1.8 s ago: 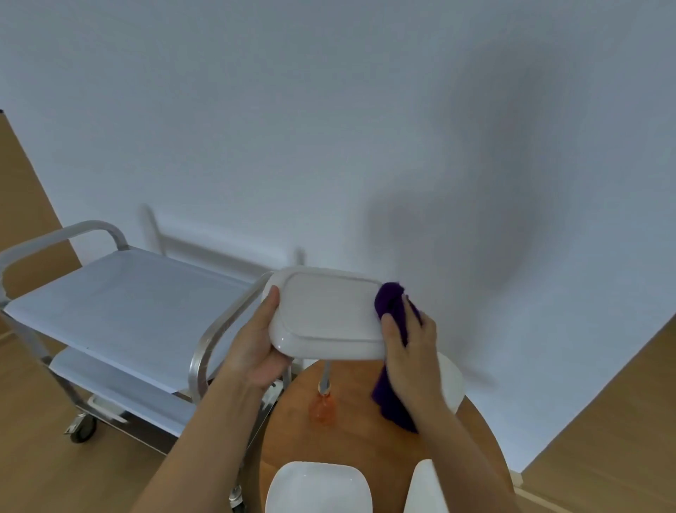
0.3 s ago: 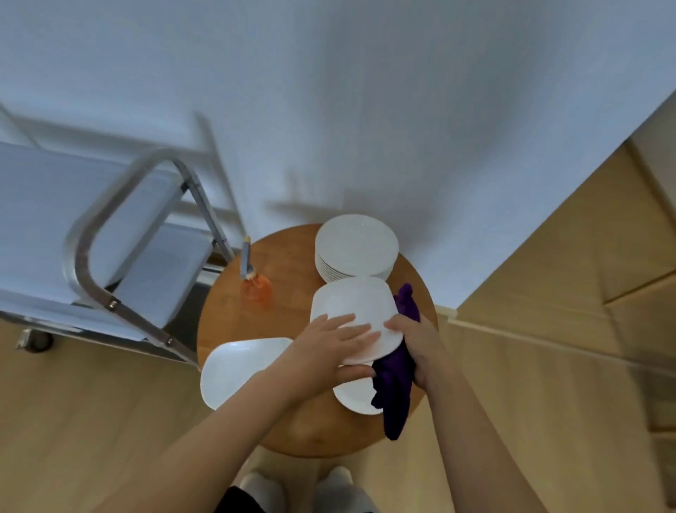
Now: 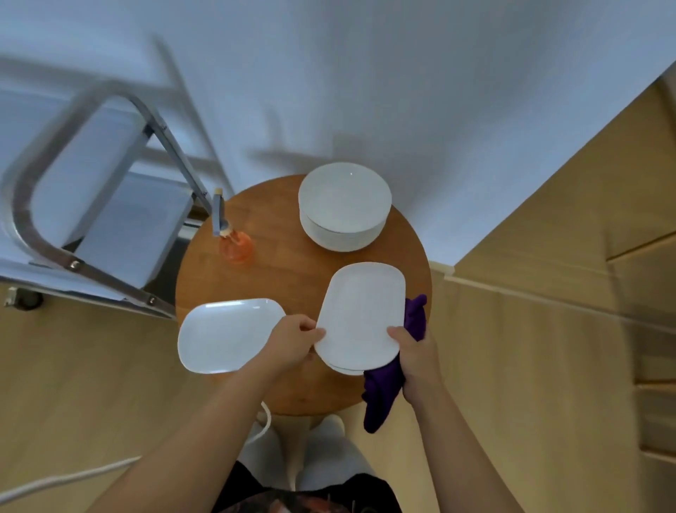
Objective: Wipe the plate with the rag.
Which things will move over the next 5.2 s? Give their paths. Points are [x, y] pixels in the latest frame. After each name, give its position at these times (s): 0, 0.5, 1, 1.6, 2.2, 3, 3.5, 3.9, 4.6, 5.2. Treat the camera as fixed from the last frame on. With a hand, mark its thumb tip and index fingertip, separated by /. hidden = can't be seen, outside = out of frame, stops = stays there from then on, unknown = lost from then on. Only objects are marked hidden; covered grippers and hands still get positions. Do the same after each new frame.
purple rag: [391, 368] [394, 372] [395, 372] [344, 358] [286, 368] [278, 378] [247, 260] [32, 93] [104, 103] [40, 78]
white oblong plate: [360, 315] [356, 324] [357, 317] [329, 318] stops
white oblong plate: [229, 335] [229, 335] [229, 335] [229, 335] [229, 335] [225, 322] [185, 244] [169, 191] outside [20, 239]
left hand: [326, 324]/[323, 330] [319, 339]/[319, 340] [322, 333]/[322, 335] [230, 320]/[227, 316] [181, 341]/[178, 349] [176, 318]/[186, 319] [110, 239]/[168, 234] outside/[94, 146] outside outside
right hand: [381, 328]/[394, 311] [402, 328]/[410, 328] [402, 332]/[407, 331] [345, 318]/[350, 315] [279, 326]/[292, 320] [279, 335]/[289, 330] [233, 250]/[286, 217] [10, 127]/[64, 52] [104, 147]/[151, 83] [3, 89]/outside

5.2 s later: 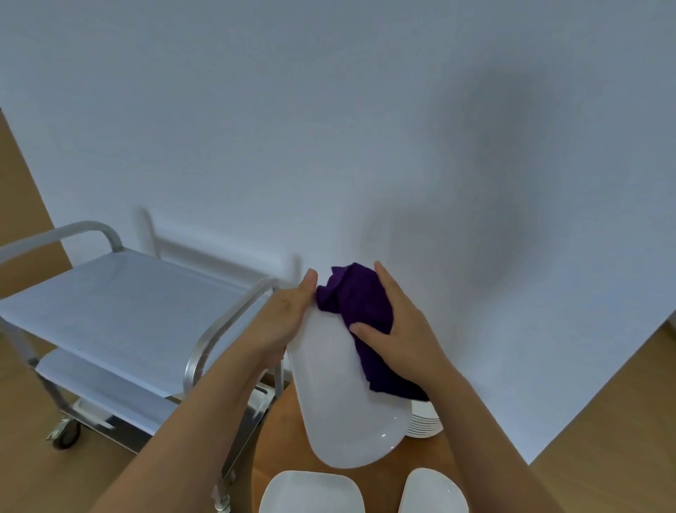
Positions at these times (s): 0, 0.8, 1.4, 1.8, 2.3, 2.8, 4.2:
purple rag: [368, 317] [404, 330] [357, 354] [385, 339] [376, 354] [328, 354] [415, 383]
white oblong plate: [344, 386] [345, 359] [344, 393] [360, 322] [340, 346] [338, 306] [338, 317]
left hand: [312, 264]/[339, 298] [312, 305]/[317, 338] [321, 304]/[320, 341] [309, 292]/[314, 314] [313, 292]/[336, 300] [286, 266]/[321, 278] [295, 291]/[303, 277]
right hand: [352, 319]/[376, 259] [394, 313]/[416, 280] [329, 341]/[338, 299] [387, 312]/[413, 312] [362, 329]/[388, 300] [320, 359]/[336, 318] [394, 349]/[385, 337]

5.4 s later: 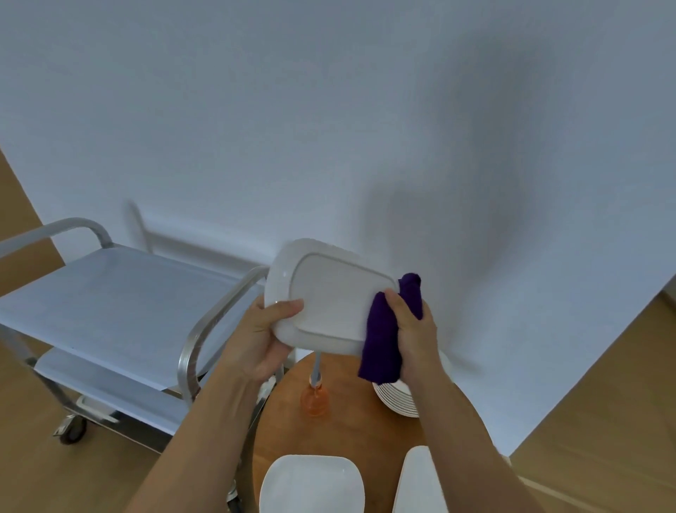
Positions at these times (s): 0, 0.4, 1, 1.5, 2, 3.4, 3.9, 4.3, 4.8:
purple rag: [387, 333] [403, 314] [357, 347] [337, 319] [389, 340] [473, 503] outside outside [398, 500]
white oblong plate: [336, 299] [342, 356] [341, 300] [335, 287] [344, 308] [435, 461] [441, 495] [432, 493] [417, 487]
left hand: [307, 309]/[310, 282] [337, 323]/[340, 334] [321, 288]/[333, 286] [313, 275]/[329, 278] [310, 297]/[337, 292] [400, 508]/[392, 491] outside outside [316, 477]/[312, 493]
right hand: [382, 293]/[391, 292] [378, 281]/[394, 265] [359, 319]/[386, 296] [331, 313]/[334, 279] [377, 311]/[392, 280] [459, 479]/[471, 449] [464, 498]/[477, 478] [452, 499]/[467, 480] [387, 476]/[404, 453]

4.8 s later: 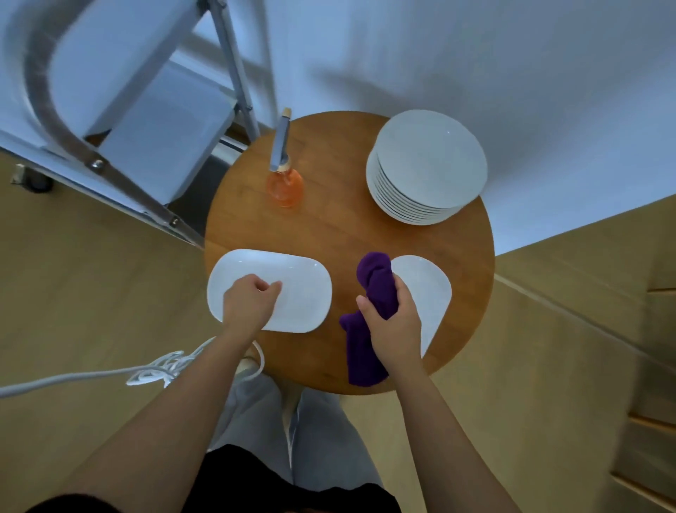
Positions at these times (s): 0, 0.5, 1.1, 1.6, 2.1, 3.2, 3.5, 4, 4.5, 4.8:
purple rag: [368, 318] [296, 311] [291, 313] [355, 237] outside hidden hidden outside [438, 22] [319, 18]
white oblong plate: [270, 290] [270, 290] [267, 278] [295, 214] [353, 119] hidden hidden outside outside outside
left hand: [275, 278]/[268, 293] [218, 281]/[209, 282] [235, 247]/[234, 258] [203, 158]/[238, 164] outside unknown
right hand: [360, 295]/[388, 271] [285, 290]/[312, 261] [284, 288]/[314, 262] [364, 199]/[418, 173] outside unknown

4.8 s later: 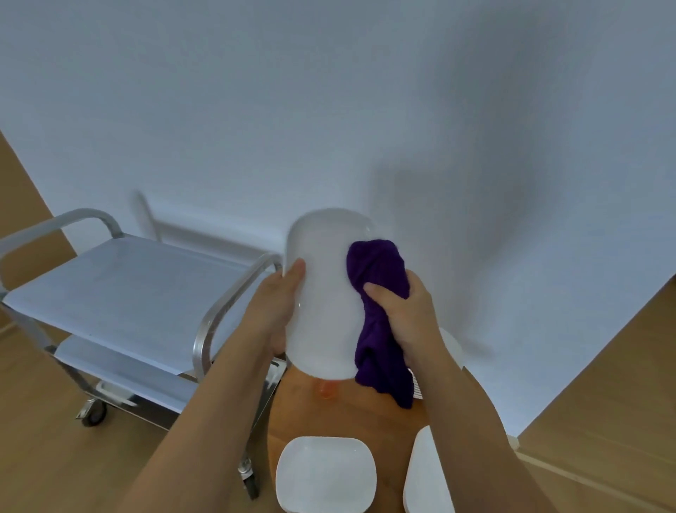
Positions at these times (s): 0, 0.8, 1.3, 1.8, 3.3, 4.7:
purple rag: [378, 317] [353, 332] [405, 344] [349, 275] [412, 313] [507, 386]
white oblong plate: [331, 293] [316, 328] [323, 296] [352, 360] [345, 290] [420, 364]
left hand: [302, 254]/[315, 264] [327, 247]/[318, 267] [316, 309]/[315, 254] [353, 361]/[370, 301] [311, 266]/[325, 258] [347, 338]/[390, 405]
right hand: [364, 282]/[378, 271] [346, 330]/[357, 303] [407, 318]/[415, 294] [350, 243]/[372, 222] [411, 262]/[420, 257] [490, 371]/[477, 344]

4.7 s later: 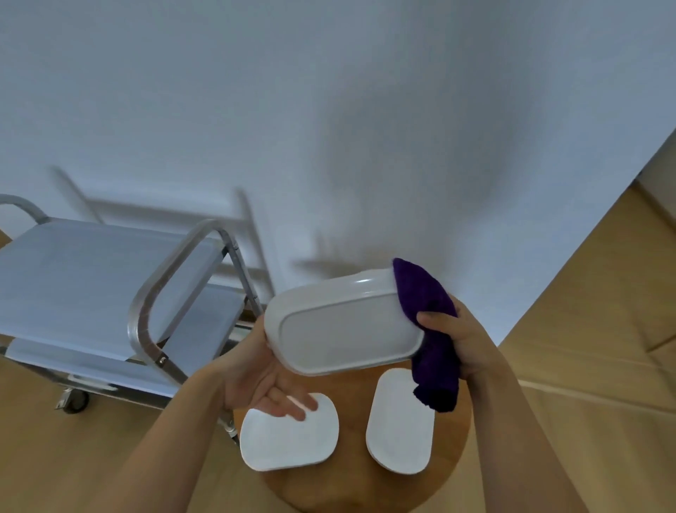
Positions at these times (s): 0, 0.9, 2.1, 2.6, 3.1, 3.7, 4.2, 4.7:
purple rag: [431, 333] [453, 411] [346, 421] [321, 432] [321, 427] [347, 302] [262, 289] [290, 301]
white oblong plate: [346, 322] [400, 407] [384, 412] stops
white oblong plate: [289, 433] [289, 433] [289, 433] [289, 433] [280, 414] [283, 316] [290, 284] [218, 259]
left hand: [270, 304]/[323, 366] [388, 445]/[381, 431] [252, 440]/[235, 450] [246, 439]/[241, 442] [238, 395]/[250, 398] [222, 302]/[256, 303] [216, 274]/[240, 257] [120, 226]/[188, 219]
right hand: [413, 321]/[402, 293] [449, 377]/[454, 378] [333, 394]/[339, 393] [311, 403]/[319, 397] [322, 390]/[327, 392] [337, 290]/[368, 267] [205, 277]/[221, 234] [286, 326]/[286, 278]

